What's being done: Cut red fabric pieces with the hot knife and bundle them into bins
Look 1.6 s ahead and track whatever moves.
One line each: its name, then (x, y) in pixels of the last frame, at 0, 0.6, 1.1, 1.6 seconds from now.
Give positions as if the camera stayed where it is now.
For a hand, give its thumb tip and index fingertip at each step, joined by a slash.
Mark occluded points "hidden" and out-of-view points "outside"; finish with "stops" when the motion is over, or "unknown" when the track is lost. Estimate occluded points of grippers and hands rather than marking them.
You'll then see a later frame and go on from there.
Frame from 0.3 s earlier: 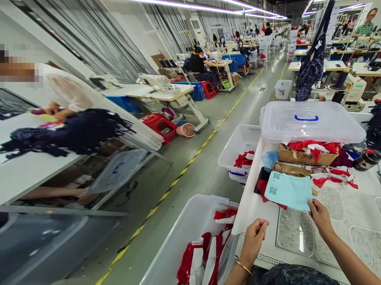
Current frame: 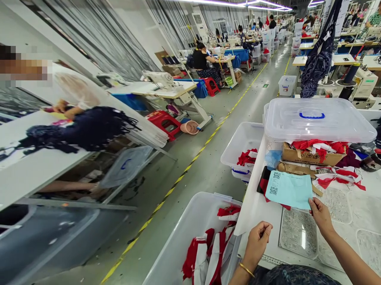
light blue paper ticket with QR codes: (289, 190) (287, 184) (285, 184) (280, 177)
left hand: (272, 225)/(272, 232) (272, 229)/(272, 237) (272, 234)/(271, 241) (265, 245)/(268, 248)
right hand: (309, 198)/(309, 206) (304, 192)/(304, 200) (301, 190)/(303, 198) (296, 188)/(302, 183)

